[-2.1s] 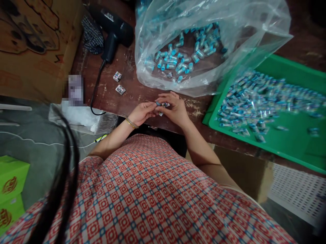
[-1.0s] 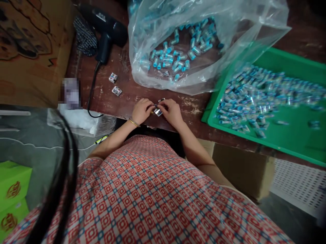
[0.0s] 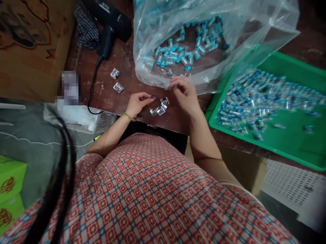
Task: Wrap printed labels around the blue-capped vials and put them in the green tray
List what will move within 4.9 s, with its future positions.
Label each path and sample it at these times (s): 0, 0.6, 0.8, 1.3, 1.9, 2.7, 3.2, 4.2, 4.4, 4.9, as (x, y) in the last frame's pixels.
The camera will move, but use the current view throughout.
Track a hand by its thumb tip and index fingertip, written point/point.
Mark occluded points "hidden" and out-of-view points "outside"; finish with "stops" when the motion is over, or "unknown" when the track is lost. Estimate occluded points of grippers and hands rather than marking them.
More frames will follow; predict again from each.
blue-capped vial: (173, 87) (169, 91) (164, 98) (163, 103) (160, 113) (183, 104) (189, 108) (186, 114) (231, 101) hidden
small printed label: (153, 98) (156, 102) (156, 102) (160, 104) (159, 113) (179, 104) (185, 109) (179, 115) (226, 101) hidden
left hand: (156, 99)/(151, 100) (157, 104)/(151, 103) (158, 105)/(152, 105) (160, 103)/(161, 107) (161, 110)/(160, 114) (163, 103)/(166, 106) (173, 109)/(171, 106) (182, 111)/(178, 116) (166, 102)/(162, 105) (151, 106)/(149, 108)
right hand: (169, 88)/(167, 89) (172, 90)/(173, 84) (165, 97)/(167, 92) (160, 105)/(164, 102) (157, 111)/(158, 111) (189, 102)/(187, 103) (194, 105)/(194, 105) (181, 112)/(180, 111) (233, 104)/(234, 101) (161, 110)/(161, 109)

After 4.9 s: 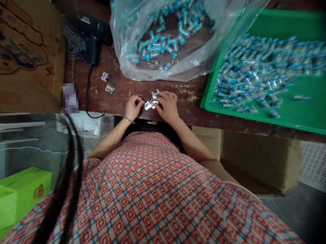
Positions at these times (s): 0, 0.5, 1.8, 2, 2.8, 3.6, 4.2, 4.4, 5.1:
blue-capped vial: hidden hidden hidden (149, 53) (136, 87) (137, 105) (144, 101) (146, 99) (156, 95)
small printed label: (147, 104) (145, 104) (134, 93) (130, 92) (137, 94) (136, 107) (143, 102) (145, 100) (154, 96)
left hand: (143, 102)/(141, 104) (145, 102)/(140, 107) (136, 93)/(134, 96) (132, 92)/(131, 95) (139, 96)/(137, 99) (134, 104)/(140, 104) (143, 100)/(148, 102) (144, 96)/(148, 97) (153, 92)/(155, 97)
right hand: (152, 104)/(152, 102) (147, 98)/(147, 99) (152, 55)/(148, 55) (143, 53)/(144, 50) (136, 87)/(140, 84) (136, 106)/(136, 105) (144, 103)/(144, 101) (144, 101)/(144, 94) (154, 96)/(155, 89)

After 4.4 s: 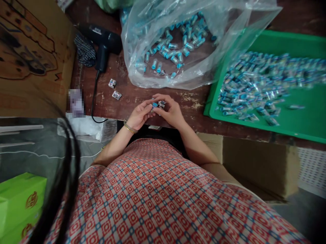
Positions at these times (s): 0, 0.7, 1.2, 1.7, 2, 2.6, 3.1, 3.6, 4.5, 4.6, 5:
blue-capped vial: (155, 106) (165, 102) hidden hidden hidden hidden hidden hidden hidden hidden hidden
blue-capped vial: hidden hidden hidden hidden hidden (175, 56) (156, 83) (153, 91) (155, 94) (154, 97) (154, 100)
small printed label: (154, 107) (163, 104) hidden hidden hidden hidden hidden hidden hidden hidden hidden
small printed label: hidden hidden (152, 101) (147, 103) (146, 100) (138, 98) (147, 94) (151, 96) (154, 96) (154, 100) (154, 103)
left hand: (154, 104)/(156, 104) (162, 100)/(163, 104) (140, 100)/(141, 100) (143, 103)/(144, 104) (148, 98)/(146, 102) (140, 97)/(137, 99) (149, 95)/(144, 96) (153, 99)/(148, 100) (154, 100)/(153, 100) (153, 99)/(155, 102) (154, 99)/(155, 103)
right hand: (153, 108)/(153, 101) (163, 104)/(163, 97) (183, 90)/(181, 87) (152, 101)/(151, 101) (149, 97)/(145, 97) (169, 60)/(169, 54) (157, 83)/(160, 82) (155, 90)/(157, 88) (155, 94)/(157, 93) (154, 97)/(155, 97) (153, 104)/(154, 102)

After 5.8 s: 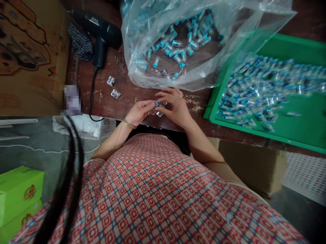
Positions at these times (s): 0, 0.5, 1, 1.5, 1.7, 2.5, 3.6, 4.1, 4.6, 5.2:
blue-capped vial: (156, 104) (154, 104) (188, 92) hidden hidden hidden hidden hidden hidden hidden
blue-capped vial: hidden hidden hidden hidden hidden (184, 66) (168, 81) (177, 76) (178, 79) (171, 87)
small printed label: (156, 106) (154, 105) (186, 93) hidden hidden hidden hidden hidden hidden hidden
small printed label: (164, 72) (164, 72) (164, 72) (164, 72) hidden hidden (163, 85) (163, 88) (163, 90) (167, 93)
left hand: (157, 103)/(158, 105) (157, 101)/(156, 106) (149, 99)/(150, 102) (153, 108)/(153, 109) (159, 110)/(156, 110) (166, 73)/(166, 75) (165, 89)/(157, 92) (167, 90)/(160, 90) (167, 93)/(158, 92) (168, 97)/(162, 94)
right hand: (154, 108)/(155, 105) (154, 106)/(156, 104) (194, 94)/(195, 89) (162, 102)/(163, 101) (168, 80)/(166, 81) (185, 69)/(183, 66) (167, 83)/(166, 82) (179, 74)/(178, 71) (179, 78)/(179, 73) (171, 88)/(171, 81)

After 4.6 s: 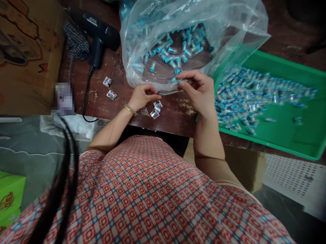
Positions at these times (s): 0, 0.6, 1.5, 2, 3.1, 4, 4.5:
blue-capped vial: (175, 84) (168, 91) (164, 105) (164, 102) hidden hidden hidden
small printed label: (159, 94) (163, 97) (162, 106) (163, 104) hidden hidden hidden
small printed label: hidden hidden hidden hidden hidden (153, 104) (140, 99)
left hand: (164, 97)/(155, 96) (164, 101)/(159, 97) (166, 102)/(164, 103) (165, 98)/(166, 100) (151, 99)/(151, 99) (153, 107)/(148, 107) (144, 101)/(138, 103)
right hand: (176, 84)/(176, 79) (168, 93)/(168, 86) (160, 108)/(164, 105) (160, 110)/(170, 92) unknown

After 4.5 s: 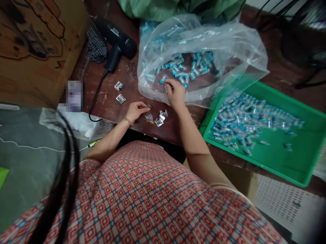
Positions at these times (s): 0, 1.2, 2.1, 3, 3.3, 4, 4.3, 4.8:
blue-capped vial: hidden (165, 84) (160, 100) (155, 112) (157, 113) hidden hidden hidden
small printed label: (149, 106) (148, 106) (151, 104) (155, 113) (156, 114) hidden hidden hidden
small printed label: (149, 118) (149, 118) (149, 118) hidden hidden (150, 116) (156, 118) (159, 119)
left hand: (152, 109)/(146, 109) (153, 108)/(146, 108) (153, 106)/(148, 108) (158, 112)/(157, 112) (161, 112)/(159, 113) (151, 116)/(151, 114) (155, 118)/(155, 118) (161, 116)/(158, 120)
right hand: (165, 87)/(160, 84) (159, 83)/(158, 82) (161, 97)/(156, 92) (152, 114)/(154, 111) (155, 115)/(156, 113) (212, 115)/(216, 112) (160, 119)/(160, 121) (161, 119)/(160, 121)

